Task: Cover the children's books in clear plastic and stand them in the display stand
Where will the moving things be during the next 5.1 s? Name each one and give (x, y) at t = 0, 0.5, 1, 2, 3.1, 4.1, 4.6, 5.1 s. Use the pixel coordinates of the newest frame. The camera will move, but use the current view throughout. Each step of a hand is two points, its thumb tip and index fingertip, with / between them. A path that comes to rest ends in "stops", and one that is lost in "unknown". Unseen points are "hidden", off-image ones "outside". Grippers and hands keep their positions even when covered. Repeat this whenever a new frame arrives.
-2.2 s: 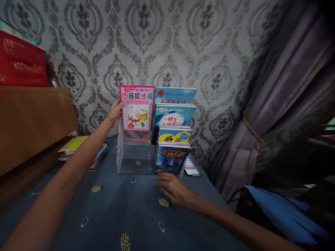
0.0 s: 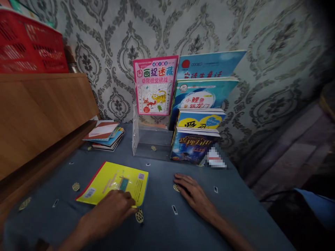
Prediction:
yellow math workbook: (115, 184) (160, 206) (169, 211) (164, 208) stops
left hand: (137, 208)/(134, 213) outside (134, 240)/outside (152, 190)/(158, 182) (147, 180)/(149, 178) (173, 189)/(181, 183) (178, 215)/(193, 213) outside
right hand: (179, 187)/(173, 181) (181, 182)/(174, 177) (181, 186)/(175, 185) (176, 187)/(173, 187) (171, 183)/(167, 171) (179, 174)/(172, 167) stops

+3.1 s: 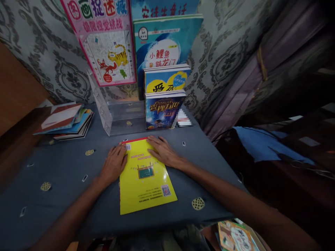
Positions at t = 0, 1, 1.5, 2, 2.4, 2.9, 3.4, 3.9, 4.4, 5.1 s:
yellow math workbook: (145, 172) (144, 172) (144, 172) (144, 172) (144, 172) (144, 172) (144, 172) (144, 172) (145, 179) (150, 205)
left hand: (127, 155)/(128, 152) (151, 155)/(157, 148) (157, 173)/(168, 167) (161, 200)/(176, 197) (161, 206)/(178, 198) (161, 206)/(176, 203) (158, 201)/(167, 195) (123, 160)/(124, 149) (129, 228)/(133, 202) (109, 231)/(124, 209)
right hand: (149, 150)/(144, 141) (155, 140)/(148, 136) (153, 141)/(147, 137) (153, 141)/(147, 138) (151, 149)/(146, 144) (158, 170)/(151, 161) (164, 190)/(154, 178) (162, 202)/(154, 179) (164, 210)/(155, 184) (177, 211)/(162, 194)

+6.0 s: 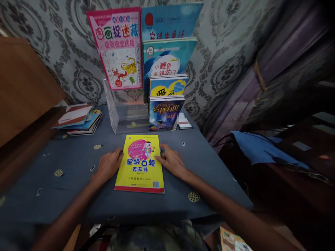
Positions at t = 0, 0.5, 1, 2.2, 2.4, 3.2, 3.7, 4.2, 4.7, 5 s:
left hand: (121, 155)/(122, 152) (133, 144)/(135, 140) (153, 142)/(157, 139) (154, 145)/(161, 142) (156, 150)/(163, 147) (156, 198)/(168, 193) (156, 209)/(163, 193) (137, 206)/(147, 192) (125, 201)/(134, 184) (130, 183)/(137, 170)
right hand: (156, 157)/(157, 148) (160, 145)/(156, 142) (164, 144)/(158, 138) (164, 139)/(156, 134) (163, 140)/(155, 135) (161, 141)/(155, 136) (151, 168)/(150, 152) (156, 186)/(152, 162) (156, 188)/(152, 162) (155, 189)/(152, 163)

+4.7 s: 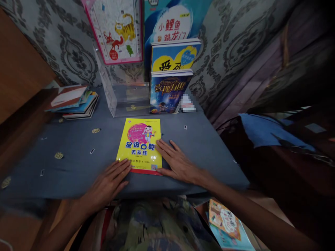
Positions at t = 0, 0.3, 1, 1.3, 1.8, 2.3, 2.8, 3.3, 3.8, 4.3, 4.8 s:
yellow math workbook: (140, 144) (140, 144) (140, 144) (140, 144) (141, 145) (133, 145) (130, 144) stops
left hand: (126, 181)/(135, 166) (130, 165)/(137, 153) (147, 142)/(150, 135) (139, 166)/(146, 159) (130, 156)/(133, 149) (140, 137)/(138, 134) (152, 146)/(152, 139) (157, 141)/(155, 139) (156, 139)/(155, 139) stops
right hand: (156, 170)/(153, 145) (156, 170)/(153, 146) (156, 170)/(154, 147) (156, 170)/(153, 146) (152, 174)/(150, 150) (138, 188)/(131, 162) (156, 144)/(156, 152) (176, 123)/(169, 121) stops

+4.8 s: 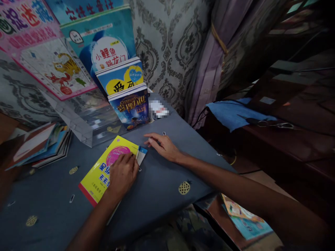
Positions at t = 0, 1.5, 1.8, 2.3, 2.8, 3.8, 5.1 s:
yellow math workbook: (111, 172) (112, 177) (111, 175) (117, 173) (118, 171) (117, 168) (111, 175)
left hand: (134, 159)/(136, 157) (138, 158)/(147, 153) (139, 157)/(144, 155) (129, 143)/(131, 140) (127, 143)/(130, 138) (128, 146)/(133, 142) (132, 207)/(137, 192)
right hand: (149, 139)/(142, 137) (145, 150)/(143, 150) (146, 154)/(142, 152) (135, 146)/(126, 138) (133, 146)/(125, 138) (138, 163)/(129, 159) (138, 174)/(128, 171)

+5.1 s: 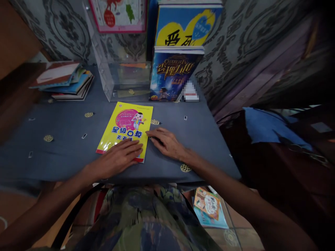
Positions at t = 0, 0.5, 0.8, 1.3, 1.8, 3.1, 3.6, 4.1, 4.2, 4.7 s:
yellow math workbook: (127, 130) (127, 124) (128, 123) (130, 123) (129, 123) (133, 123) (133, 122) (132, 124) stops
left hand: (138, 161)/(145, 153) (142, 149)/(148, 142) (141, 150)/(146, 146) (142, 148)/(147, 145) (141, 150)/(146, 150) (150, 141)/(156, 142) (147, 139)/(157, 139) (146, 139)/(158, 131) (146, 140)/(159, 133) (145, 154)/(155, 146)
right hand: (152, 139)/(143, 134) (151, 135)/(142, 131) (152, 138)/(145, 136) (155, 142)/(146, 140) (154, 151)/(145, 149) (151, 159)/(159, 160) (150, 158)/(159, 160) (150, 157)/(157, 159) (149, 157)/(157, 159) (152, 154)/(157, 158)

